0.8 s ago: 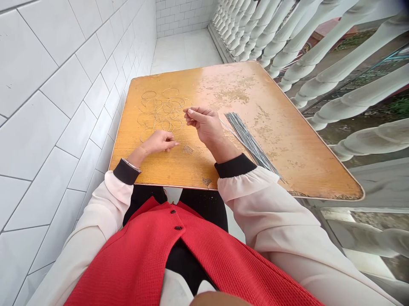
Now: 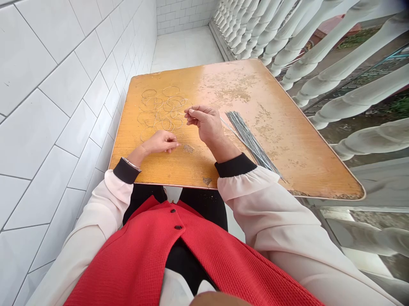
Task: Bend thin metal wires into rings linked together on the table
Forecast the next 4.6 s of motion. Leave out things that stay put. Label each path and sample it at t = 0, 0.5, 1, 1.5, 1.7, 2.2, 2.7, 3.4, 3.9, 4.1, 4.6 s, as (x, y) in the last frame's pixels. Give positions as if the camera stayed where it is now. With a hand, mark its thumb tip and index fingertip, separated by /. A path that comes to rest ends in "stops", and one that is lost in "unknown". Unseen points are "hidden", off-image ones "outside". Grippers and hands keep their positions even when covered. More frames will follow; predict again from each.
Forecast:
left hand: (179, 145)/(173, 149) (175, 142)/(173, 146) (176, 140)/(170, 147) (181, 143)/(176, 149) (178, 127)/(173, 134) (180, 140)/(180, 138) (180, 145)/(183, 142) (182, 146)/(183, 143) (184, 146)/(181, 144) (183, 146)/(183, 142) (182, 141)/(181, 144)
right hand: (187, 112)/(186, 114) (188, 106)/(187, 112) (187, 105)/(187, 112) (190, 103)/(190, 110) (185, 108)/(187, 114) (182, 109)/(184, 115) (181, 109)/(184, 115) (183, 109)/(184, 113) (184, 108)/(184, 113) (187, 106)/(186, 110) (190, 101)/(191, 108)

